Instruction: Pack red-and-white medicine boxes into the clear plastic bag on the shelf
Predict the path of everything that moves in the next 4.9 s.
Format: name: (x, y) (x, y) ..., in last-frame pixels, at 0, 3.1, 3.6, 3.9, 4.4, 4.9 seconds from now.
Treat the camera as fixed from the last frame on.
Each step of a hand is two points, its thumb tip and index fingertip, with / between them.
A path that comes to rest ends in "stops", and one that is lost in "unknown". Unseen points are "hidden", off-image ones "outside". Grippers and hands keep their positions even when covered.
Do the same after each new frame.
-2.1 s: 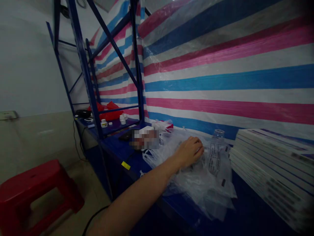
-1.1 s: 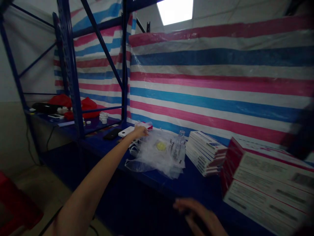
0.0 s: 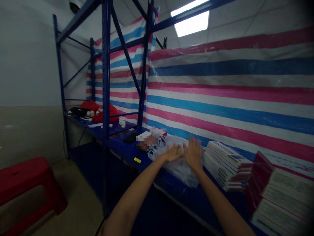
red-and-white medicine box: (158, 132) hidden hidden (164, 130) (170, 117) (186, 139)
clear plastic bag: (156, 131) hidden hidden (166, 131) (170, 123) (190, 138)

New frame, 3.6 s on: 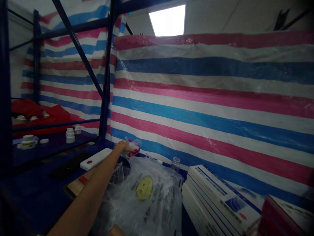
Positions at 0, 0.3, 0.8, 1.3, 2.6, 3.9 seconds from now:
red-and-white medicine box: hidden (133, 144) (118, 134) (137, 235) outside outside
clear plastic bag: hidden (137, 144) (120, 146) outside outside outside

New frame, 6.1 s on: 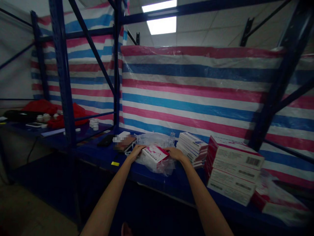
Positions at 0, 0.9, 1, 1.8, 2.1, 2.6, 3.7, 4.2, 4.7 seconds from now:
red-and-white medicine box: (155, 156) (151, 154) (150, 154) (197, 118) (244, 135) (243, 142) stops
clear plastic bag: (157, 155) (155, 154) (156, 154) (158, 158) (161, 163) (161, 160) (165, 145) (169, 171) (168, 179)
left hand: (146, 145)/(146, 150) (145, 151)/(147, 142) (145, 151)/(147, 142) (147, 140)/(152, 137) (183, 145)/(185, 137) (161, 177)/(163, 170) (145, 118)/(144, 107) (152, 161)/(151, 153) (170, 200)/(170, 201)
right hand: (168, 153)/(161, 151) (146, 157)/(154, 146) (146, 159)/(153, 146) (195, 126)/(200, 110) (243, 137)/(227, 123) (240, 139)/(224, 130) (199, 142)/(196, 139) (181, 142)/(180, 144) (176, 144)/(176, 143)

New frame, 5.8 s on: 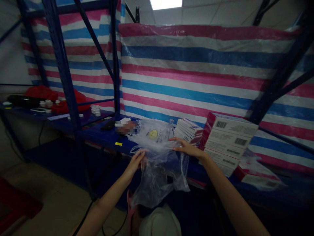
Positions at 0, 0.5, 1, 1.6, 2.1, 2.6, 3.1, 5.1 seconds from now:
clear plastic bag: (159, 170) (155, 134) (153, 134) (152, 133) (156, 135) stops
left hand: (147, 153)/(149, 152) (149, 120)/(149, 117) (147, 125)/(146, 128) (139, 135)/(144, 130) (156, 136)/(153, 131) (154, 133)/(155, 131) (153, 132)/(154, 132) (152, 131)/(151, 132)
right hand: (174, 149)/(169, 140) (170, 126)/(170, 119) (160, 147)/(160, 137) (158, 147)/(162, 134) (159, 147)/(158, 142) (164, 142)/(164, 134) (170, 140)/(169, 142) (243, 162)/(253, 161)

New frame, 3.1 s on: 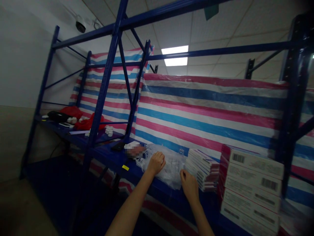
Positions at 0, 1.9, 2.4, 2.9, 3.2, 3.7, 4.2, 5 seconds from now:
red-and-white medicine box: hidden outside outside outside (215, 198) (170, 168) (171, 167) (164, 171)
clear plastic bag: hidden (295, 223) outside outside (204, 164) (173, 152) (169, 156) (171, 164)
left hand: (163, 158)/(164, 159) (162, 157)/(160, 158) (163, 156)/(164, 156) (239, 205)/(267, 206) (179, 180)/(188, 171) (159, 162)/(160, 159) (161, 164)/(167, 162) (171, 165)/(174, 163)
right hand: (181, 170)/(180, 174) (284, 219)/(301, 222) unknown

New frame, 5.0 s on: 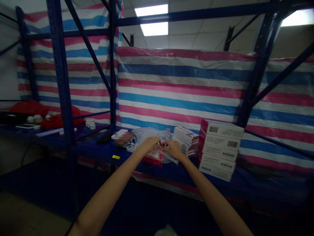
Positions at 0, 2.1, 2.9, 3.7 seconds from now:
clear plastic bag: (160, 144) (159, 139) (155, 132) (170, 141)
right hand: (163, 148)/(161, 146) (170, 125)/(168, 126) (170, 115)/(169, 114) (181, 113)/(175, 116)

